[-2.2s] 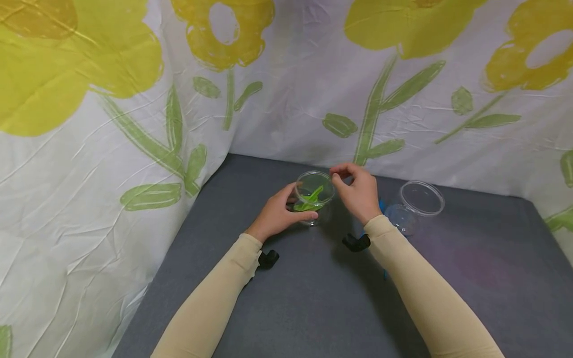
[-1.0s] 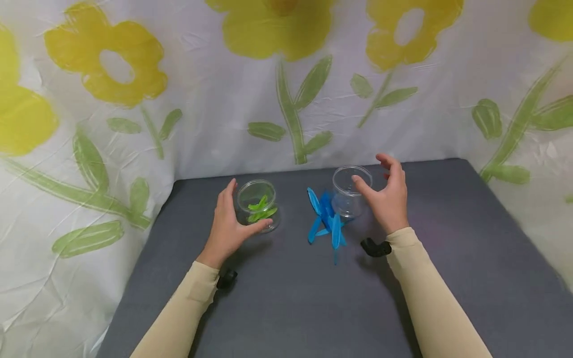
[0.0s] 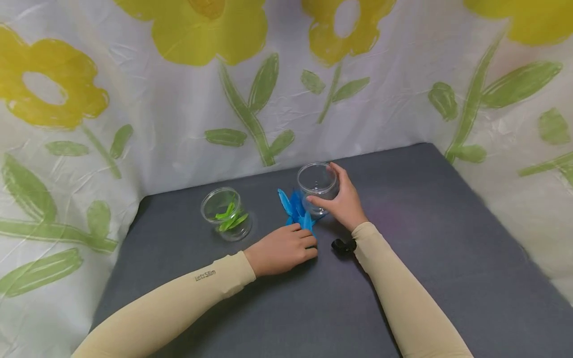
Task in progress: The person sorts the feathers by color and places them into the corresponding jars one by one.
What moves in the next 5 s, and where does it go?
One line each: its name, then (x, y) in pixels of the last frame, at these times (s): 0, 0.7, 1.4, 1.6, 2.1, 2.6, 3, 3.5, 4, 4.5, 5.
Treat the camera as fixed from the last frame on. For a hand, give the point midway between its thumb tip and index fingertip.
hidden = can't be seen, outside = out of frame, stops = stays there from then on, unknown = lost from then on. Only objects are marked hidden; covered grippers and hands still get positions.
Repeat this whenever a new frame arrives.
slim blue feather: (307, 224) (308, 226) (293, 199) (294, 189) (308, 166) (310, 179) (319, 193) stops
broad deep blue feather: (297, 206) (297, 206) (297, 206) (297, 206) (297, 206) (297, 206) (297, 206) (297, 206) (297, 206) (298, 210) (287, 195)
left hand: (304, 253) (308, 253) (287, 188) (289, 173) (301, 147) (305, 162) (304, 167) (288, 172) (290, 191) (294, 195) (280, 178)

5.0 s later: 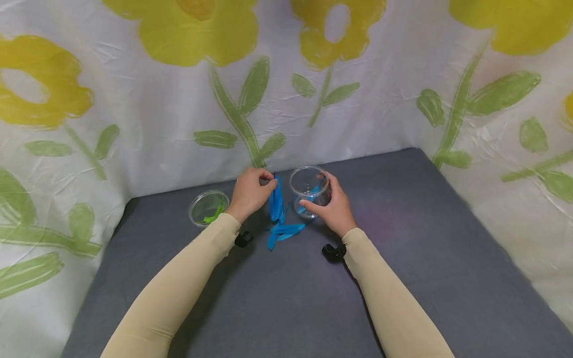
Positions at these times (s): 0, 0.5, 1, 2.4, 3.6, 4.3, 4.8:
broad deep blue feather: (277, 198) (279, 168) (296, 165) (300, 188) (300, 188) (300, 188) hidden
bright blue feather: (287, 229) (287, 229) (287, 229) (287, 229) (286, 230) (290, 202) (300, 183)
left hand: (270, 181) (268, 150) (287, 146) (276, 185) (265, 235) (266, 205) (275, 182)

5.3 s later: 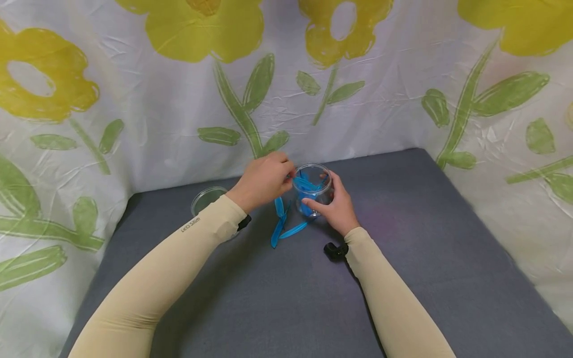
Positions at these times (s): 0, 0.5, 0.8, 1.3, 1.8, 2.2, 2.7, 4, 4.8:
narrow curved blue feather: (294, 231) (294, 231) (294, 231) (294, 231) hidden hidden hidden (302, 175) (302, 185)
left hand: (285, 178) (293, 181) (299, 180) (297, 189) (305, 223) (305, 225) (305, 230) (294, 161) (298, 168)

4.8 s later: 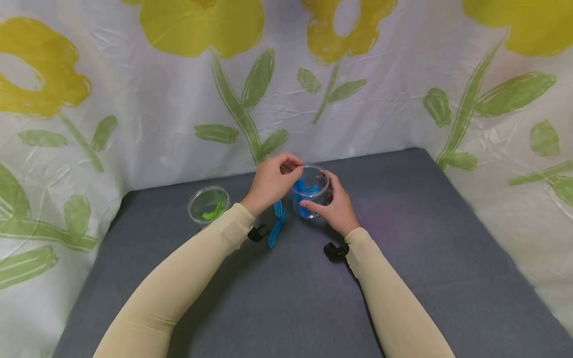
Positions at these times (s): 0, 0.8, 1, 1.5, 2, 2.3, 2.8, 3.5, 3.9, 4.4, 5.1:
pale-edged blue feather: (278, 208) (278, 208) (278, 208) (278, 208) (278, 208) (278, 208) (276, 201) (273, 190) (278, 176) (301, 178) (313, 189)
left hand: (298, 168) (281, 183) (278, 192) (275, 216) (279, 223) (280, 223) (281, 218) (273, 170) (270, 151) (292, 155) (308, 164)

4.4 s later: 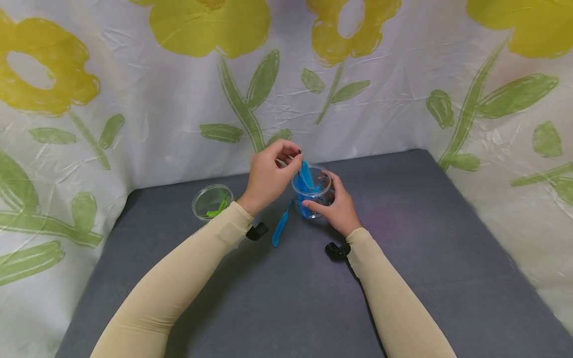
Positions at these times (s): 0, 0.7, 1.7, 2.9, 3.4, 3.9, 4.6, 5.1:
pale-edged blue feather: (306, 175) (316, 187) hidden hidden hidden hidden hidden hidden
long blue feather with dark quill: (280, 228) (280, 228) (280, 228) (280, 228) (273, 226) (278, 199) (293, 169) (309, 172)
left hand: (296, 154) (312, 163) (280, 177) (280, 211) (279, 210) (277, 179) (282, 154) (296, 160)

